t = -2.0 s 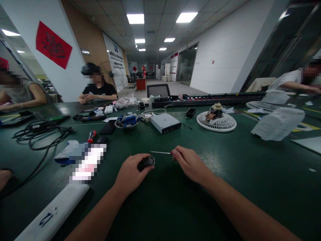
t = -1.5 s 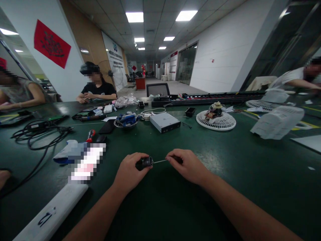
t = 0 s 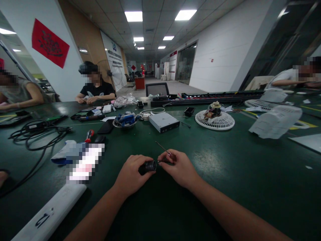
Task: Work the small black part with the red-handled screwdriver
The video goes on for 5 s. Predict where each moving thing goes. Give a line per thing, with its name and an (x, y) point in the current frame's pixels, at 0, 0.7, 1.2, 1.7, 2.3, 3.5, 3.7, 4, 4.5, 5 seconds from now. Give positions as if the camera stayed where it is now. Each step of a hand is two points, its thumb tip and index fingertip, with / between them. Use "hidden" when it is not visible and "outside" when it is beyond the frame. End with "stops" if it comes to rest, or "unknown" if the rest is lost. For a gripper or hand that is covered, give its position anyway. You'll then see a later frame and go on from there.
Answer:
black cylindrical part: (148, 167) (150, 168) (153, 175) (140, 159) (144, 163) (151, 168) (151, 171) (152, 173) (139, 157) (143, 162)
red-handled screwdriver: (167, 152) (167, 159) (162, 167) (168, 153) (166, 158) (168, 159) (164, 158) (162, 160) (165, 155) (167, 156)
small round end cap: (158, 163) (157, 167) (151, 161) (145, 157) (150, 162) (158, 166) (158, 170) (153, 164) (145, 155) (149, 160)
left hand: (152, 171)/(153, 162) (156, 176)/(157, 165) (158, 182)/(161, 170) (146, 162)/(144, 154) (149, 168)/(149, 158) (156, 175)/(156, 164) (157, 178)/(158, 165) (158, 180)/(159, 169) (145, 161)/(142, 153) (147, 166)/(148, 157)
right hand: (161, 163)/(160, 161) (159, 166)/(162, 166) (161, 172)/(164, 173) (169, 154)/(167, 156) (166, 158)/(163, 160) (160, 167)/(162, 165) (161, 168)/(163, 164) (160, 172)/(164, 170) (169, 158)/(161, 153) (169, 158)/(163, 157)

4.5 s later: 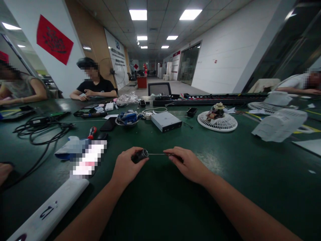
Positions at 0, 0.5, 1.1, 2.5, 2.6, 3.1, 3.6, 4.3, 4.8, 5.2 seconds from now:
black cylindrical part: (140, 155) (145, 160) (144, 160) (142, 159) (144, 160) (152, 168) (152, 166) (145, 159) stops
red-handled screwdriver: (167, 154) (169, 155) (169, 158) (163, 159) (164, 156) (163, 157) (161, 158) (168, 154) (169, 159) (170, 160)
small round end cap: (146, 153) (150, 158) (150, 159) (160, 165) (160, 162) (159, 167) (159, 165) (150, 158) stops
left hand: (146, 159)/(144, 151) (148, 164)/(149, 156) (149, 165)/(149, 156) (145, 162)/(148, 154) (146, 163)/(150, 155) (155, 175)/(158, 164) (156, 172)/(159, 160) (148, 164)/(149, 156) (150, 166)/(151, 158) (150, 166)/(151, 157)
right hand: (171, 157)/(163, 152) (171, 157)/(164, 156) (169, 158)/(165, 159) (162, 167)/(163, 165) (163, 165)/(163, 163) (161, 166)/(164, 163) (160, 162)/(166, 168) (168, 156)/(166, 157) (167, 156)/(170, 163) (168, 157)/(177, 168)

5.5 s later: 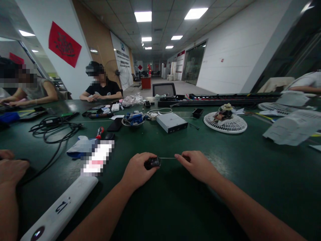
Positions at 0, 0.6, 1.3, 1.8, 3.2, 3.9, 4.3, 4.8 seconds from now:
black cylindrical part: (153, 163) (155, 164) (149, 158) (160, 171) (159, 171) (158, 170) (159, 169) (149, 158)
red-handled screwdriver: (177, 158) (179, 160) (177, 155) (179, 150) (175, 154) (168, 159) (170, 157) (174, 157)
small round end cap: (159, 161) (161, 164) (165, 166) (169, 167) (168, 169) (165, 170) (166, 170) (154, 157)
left hand: (156, 167)/(157, 158) (158, 169)/(160, 161) (153, 162)/(153, 154) (164, 175)/(166, 166) (166, 179)/(167, 168) (162, 176)/(167, 165) (164, 177)/(167, 166) (154, 162)/(153, 152)
right hand: (175, 155)/(183, 167) (176, 157)/(186, 169) (176, 174)/(178, 168) (168, 166)/(174, 162) (168, 170)/(172, 166) (166, 170)/(174, 170) (167, 167)/(175, 168) (177, 158)/(170, 155)

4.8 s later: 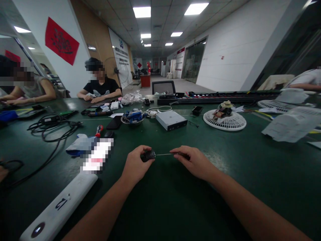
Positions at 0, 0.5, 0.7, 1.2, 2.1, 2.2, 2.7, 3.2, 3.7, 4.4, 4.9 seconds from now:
black cylindrical part: (148, 156) (153, 160) (153, 161) (143, 147) (158, 164) (159, 165) (160, 166) (162, 168) (160, 167) (149, 157) (151, 158)
small round end cap: (153, 155) (159, 160) (164, 164) (165, 166) (166, 163) hidden hidden hidden hidden (155, 155) (158, 158)
left hand: (153, 159)/(152, 150) (156, 165)/(158, 157) (157, 165)/(159, 157) (146, 148)/(145, 141) (161, 168)/(168, 158) (161, 169)/(169, 159) (163, 168)/(171, 163) (162, 170)/(171, 163) (163, 170)/(171, 160) (152, 159)/(155, 151) (154, 162)/(158, 153)
right hand: (176, 155)/(170, 153) (174, 156)/(171, 158) (174, 156)/(172, 159) (169, 159)/(173, 158) (168, 163)/(169, 160) (168, 163)/(170, 159) (166, 167)/(172, 163) (168, 166)/(178, 166) (170, 165)/(174, 165) (176, 155)/(169, 152) (176, 155)/(172, 156)

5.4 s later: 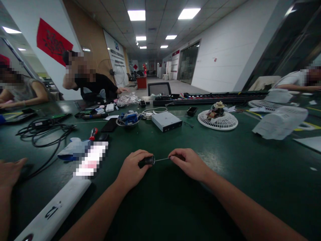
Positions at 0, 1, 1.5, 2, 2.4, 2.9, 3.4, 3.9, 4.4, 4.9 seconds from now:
black cylindrical part: (147, 161) (141, 155) (149, 162) (154, 171) (146, 160) (146, 160) (148, 163) (140, 154) (151, 159) (155, 166)
red-handled screwdriver: (171, 158) (170, 147) (168, 152) (168, 152) (167, 152) (169, 156) (170, 157) (160, 164) (174, 147) (169, 154)
small round end cap: (153, 160) (160, 163) (159, 160) (156, 159) (153, 159) (152, 158) (158, 171) (158, 171) (164, 161) (161, 164)
left hand: (150, 164)/(154, 156) (145, 158)/(145, 149) (152, 165)/(155, 158) (157, 174)/(163, 166) (150, 163)/(153, 154) (150, 163)/(152, 154) (151, 165)/(155, 157) (143, 155)/(144, 147) (153, 164)/(155, 152) (156, 171)/(159, 161)
right hand: (171, 156)/(168, 159) (163, 160)/(169, 158) (162, 163)/(161, 159) (161, 168)/(162, 163) (170, 153)/(167, 159) (171, 157)/(165, 157) (171, 156)/(167, 159) (158, 177)/(159, 168) (163, 158)/(163, 157) (161, 163)/(163, 159)

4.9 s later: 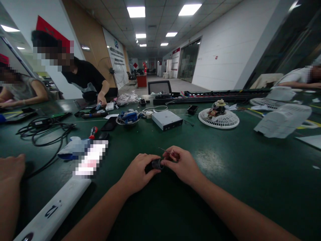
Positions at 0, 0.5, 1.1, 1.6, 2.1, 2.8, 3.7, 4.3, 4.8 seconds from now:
black cylindrical part: (155, 165) (153, 166) (144, 155) (148, 159) (148, 160) (145, 158) (154, 167) (149, 159) (145, 156)
small round end cap: (161, 163) (160, 166) (149, 154) (154, 158) (157, 163) hidden hidden (155, 158) (151, 155)
left hand: (157, 170)/(160, 160) (156, 171)/(160, 161) (148, 160)/(147, 153) (151, 164)/(152, 155) (150, 164)/(153, 156) (148, 161)/(150, 154) (157, 173)/(160, 162) (153, 163)/(154, 153) (150, 161)/(151, 152)
right hand: (162, 162)/(164, 158) (161, 165)/(167, 164) (172, 154)/(166, 150) (170, 156)/(167, 156) (169, 157)/(168, 160) (164, 162)/(164, 162) (162, 165)/(167, 164) (169, 152)/(170, 158) (171, 155)/(165, 154)

